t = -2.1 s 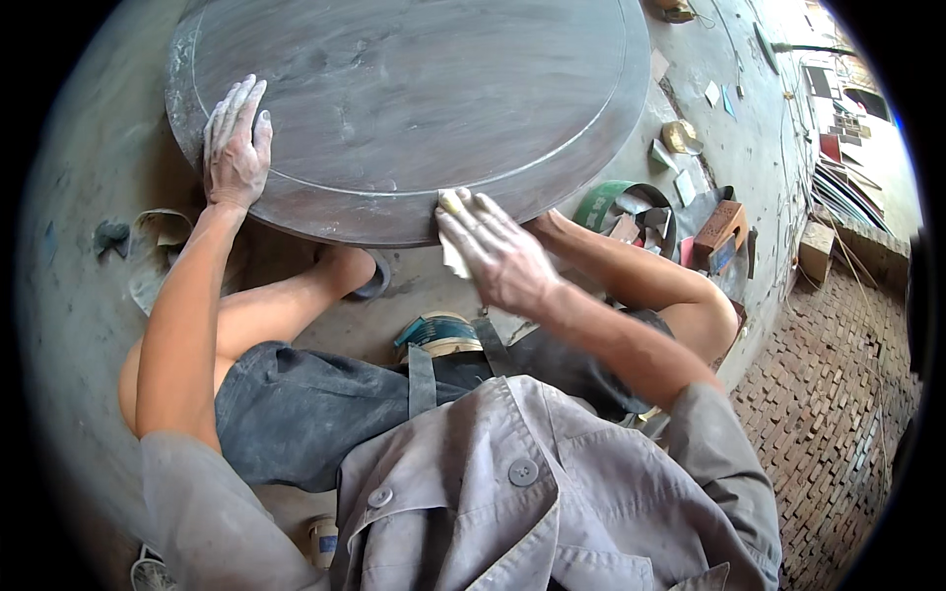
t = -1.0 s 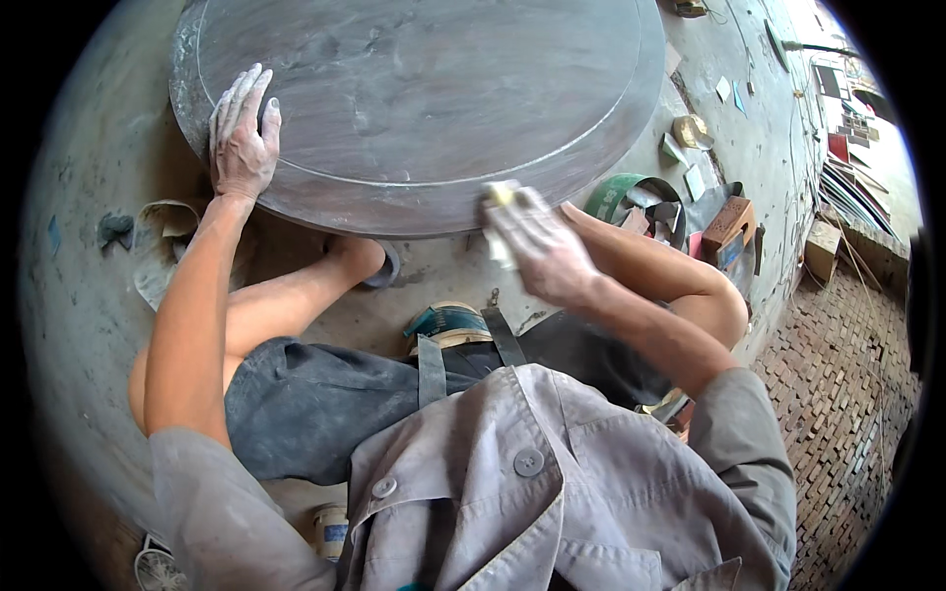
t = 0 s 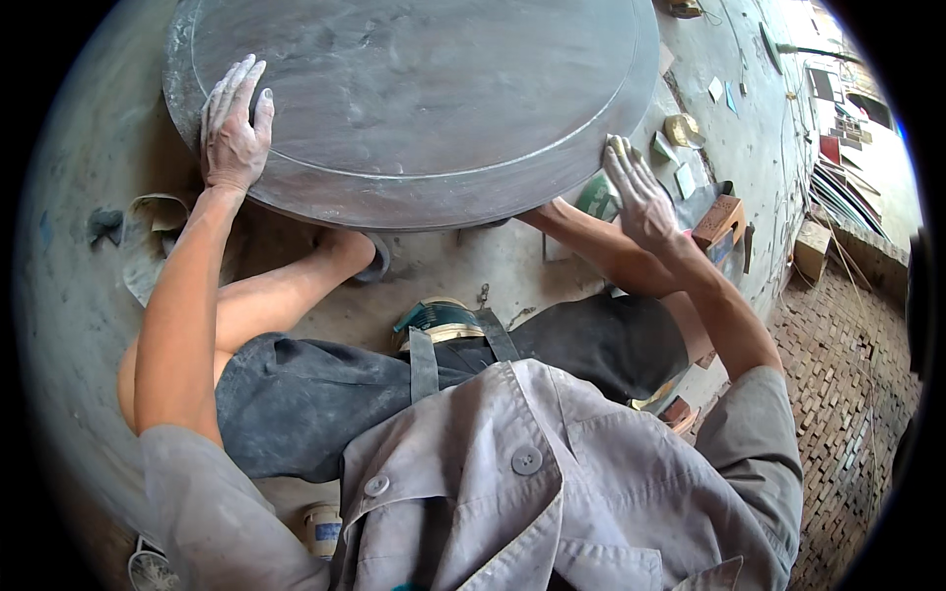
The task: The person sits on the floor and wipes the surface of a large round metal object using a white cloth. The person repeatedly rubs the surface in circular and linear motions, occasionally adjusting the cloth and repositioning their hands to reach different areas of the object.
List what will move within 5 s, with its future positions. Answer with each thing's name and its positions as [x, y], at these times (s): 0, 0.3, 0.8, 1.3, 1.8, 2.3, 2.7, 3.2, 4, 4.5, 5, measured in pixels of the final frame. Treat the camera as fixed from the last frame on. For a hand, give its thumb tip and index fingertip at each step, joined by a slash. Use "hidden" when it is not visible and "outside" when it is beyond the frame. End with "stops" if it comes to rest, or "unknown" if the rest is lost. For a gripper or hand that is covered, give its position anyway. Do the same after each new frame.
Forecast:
small white folded cloth: [612, 180] [603, 189] [511, 240] [384, 257] [319, 244] [388, 242] [360, 237] [416, 250] [354, 233] [338, 239] [312, 224]
left hand: [262, 93]/[260, 61] [266, 94]/[262, 63] [276, 89]/[269, 58] [282, 88]/[271, 60] stops
right hand: [609, 198]/[598, 156] [592, 217]/[571, 179] [509, 242]/[484, 202] [415, 256]/[388, 214] [339, 248]/[311, 204] [410, 242]/[373, 202] [385, 241]/[350, 196] [420, 250]/[390, 203] [362, 230]/[327, 191] [351, 228]/[321, 188] [268, 204]/[241, 168]

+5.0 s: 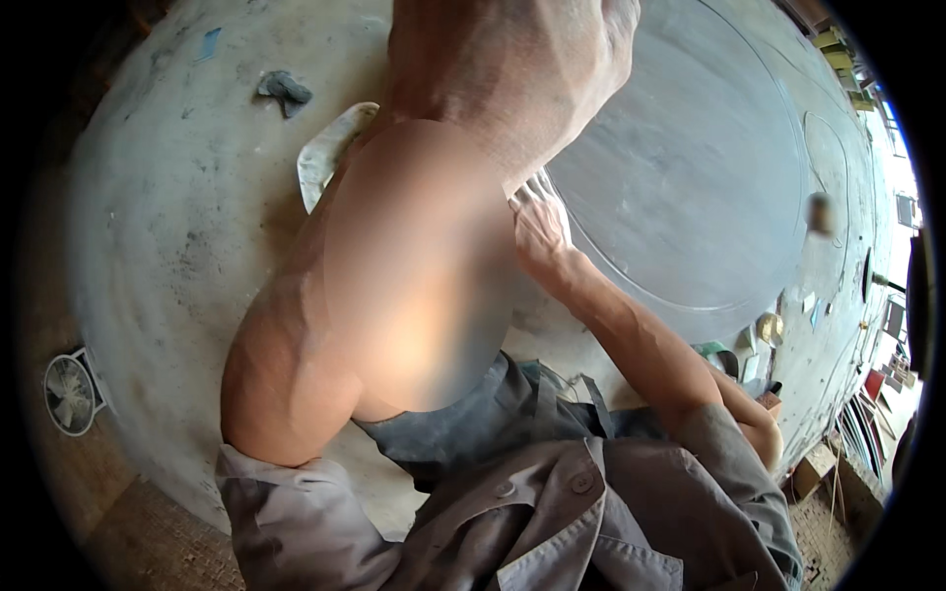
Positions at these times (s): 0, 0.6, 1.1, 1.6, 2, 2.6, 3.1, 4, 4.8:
small white folded cloth: [536, 255] [524, 224] [516, 231] [509, 239] [494, 206] [480, 60] [472, 124] [523, 26] [496, 131]
left hand: outside outside outside [601, 6]/outside outside [496, 1]/outside [476, 13]/outside [495, 3]/outside [502, 13]/outside
right hand: [509, 212]/[505, 166] [511, 238]/[508, 193] [502, 222]/[498, 177] [514, 239]/[524, 189] [505, 220]/[517, 172] [487, 79]/[504, 47] [480, 113]/[481, 80] [526, 48]/[506, 16] [523, 151]/[486, 125]

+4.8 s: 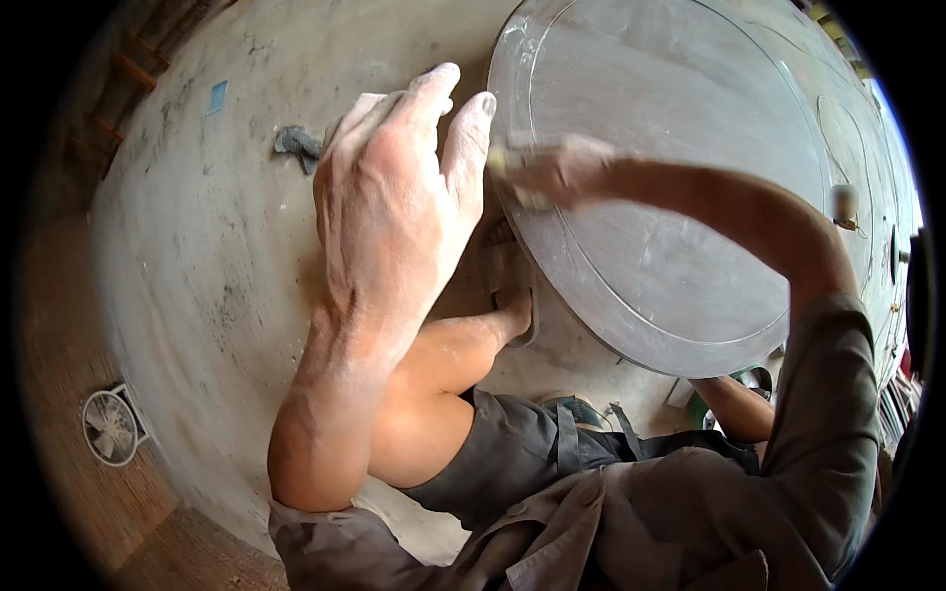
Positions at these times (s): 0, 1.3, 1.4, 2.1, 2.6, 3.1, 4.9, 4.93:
small white folded cloth: [510, 185] [542, 309] [508, 253] [522, 274] [512, 260] [574, 346] [761, 336] [757, 332]
left hand: [483, 102]/[452, 66] [523, 110]/[487, 73] [538, 108]/[499, 74] [536, 112]/[498, 80] [517, 110]/[481, 79] [564, 111]/[523, 72] [540, 154]/[521, 127] [544, 157]/[525, 127]
right hand: [539, 202]/[499, 181] [556, 306]/[550, 262] [536, 274]/[530, 227] [540, 290]/[544, 238] [536, 285]/[541, 232] [590, 355]/[586, 312] [732, 348]/[757, 327] [732, 346]/[757, 325]

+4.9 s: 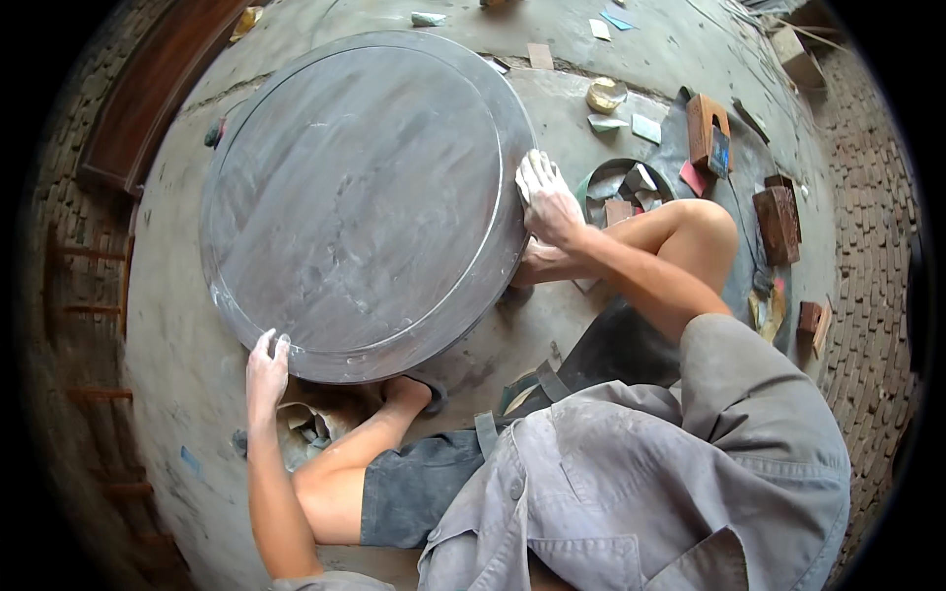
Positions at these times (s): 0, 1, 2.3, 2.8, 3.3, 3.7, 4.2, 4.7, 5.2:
small white folded cloth: [523, 183] [484, 183] [488, 181] [487, 192] [481, 200] [500, 186] [501, 185] [497, 183] [501, 162]
left hand: [278, 340]/[266, 334] [286, 316]/[268, 296] unknown
right hand: [525, 219]/[516, 182] [487, 206]/[494, 162] [488, 192]/[490, 164] [486, 199]/[486, 173] [496, 218]/[487, 187] [512, 201]/[497, 164] [508, 198]/[499, 161] [504, 200]/[499, 163] [504, 190]/[500, 151]

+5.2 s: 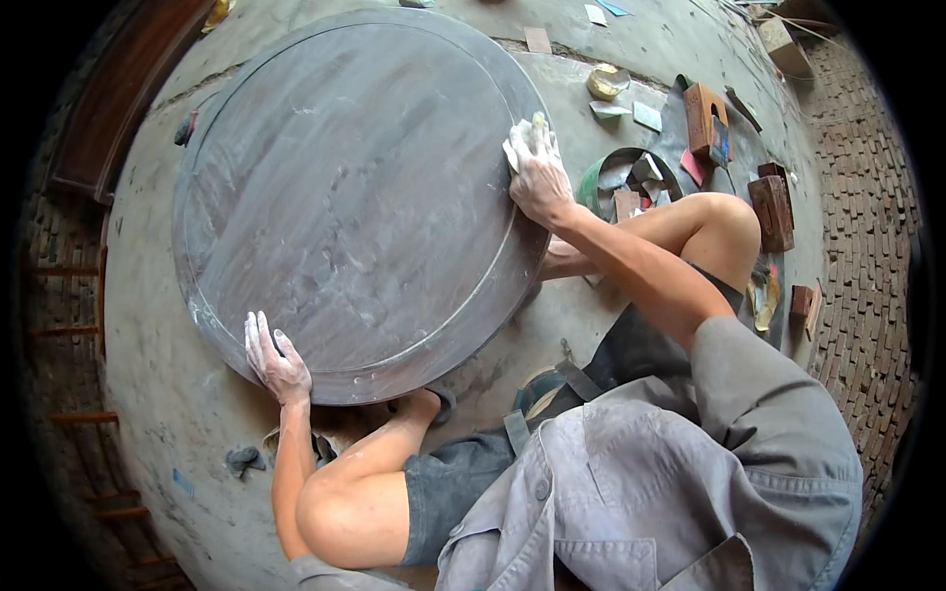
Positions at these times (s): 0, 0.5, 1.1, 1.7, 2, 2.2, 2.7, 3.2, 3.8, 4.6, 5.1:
large round gray tabletop: [365, 204] [365, 204] [365, 204] [365, 204] [365, 204] [365, 204] [365, 204] [361, 237] [350, 204] [341, 237] [325, 228]
small white folded cloth: [513, 151] [490, 201] [512, 83] [454, 112] [362, 254] [465, 125] [580, 197] [560, 141] [556, 214] [547, 219] [517, 113]
right hand: [517, 181]/[511, 139] [504, 212]/[491, 172] [509, 105]/[516, 62] [462, 112]/[448, 84] [378, 236]/[356, 191] [467, 141]/[452, 107] [555, 177]/[562, 182] [541, 131]/[542, 120] [535, 200]/[521, 210] [537, 198]/[528, 199] [518, 97]/[507, 110]

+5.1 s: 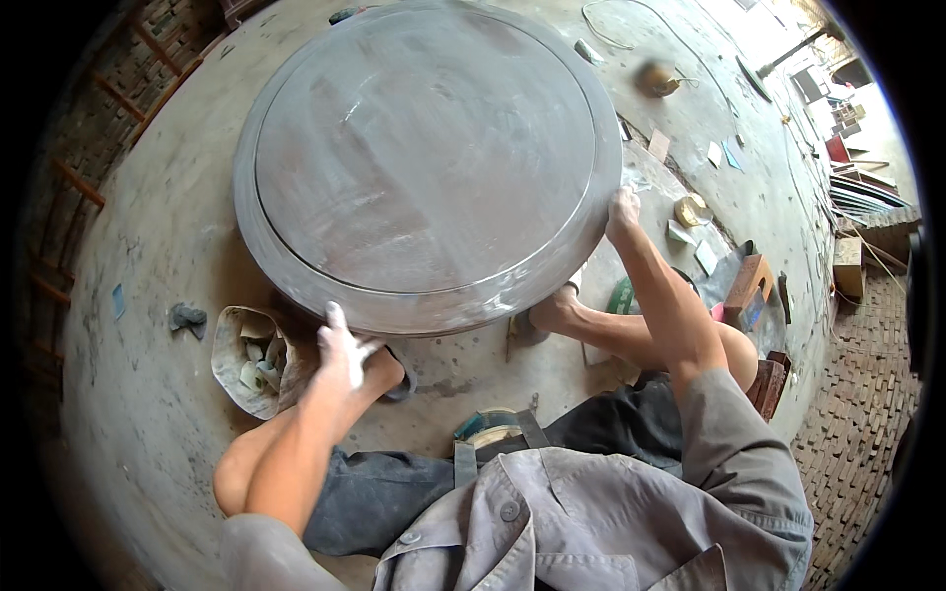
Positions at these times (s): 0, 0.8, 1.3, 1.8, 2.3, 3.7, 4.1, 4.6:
large round gray tabletop: [429, 163] [462, 165] stops
small white folded cloth: [628, 189] [591, 255] [598, 272] [573, 313] [545, 320] [548, 331] [574, 296] [618, 211]
left hand: [341, 289]/[359, 303] [407, 190]/[386, 167] [411, 195]/[392, 171] stops
right hand: [638, 177]/[621, 182] [595, 262]/[603, 245] [593, 264]/[601, 247] [608, 288]/[604, 277] [564, 310]/[562, 269] [562, 324]/[561, 282] [584, 283]/[590, 246] [613, 218]/[622, 196]

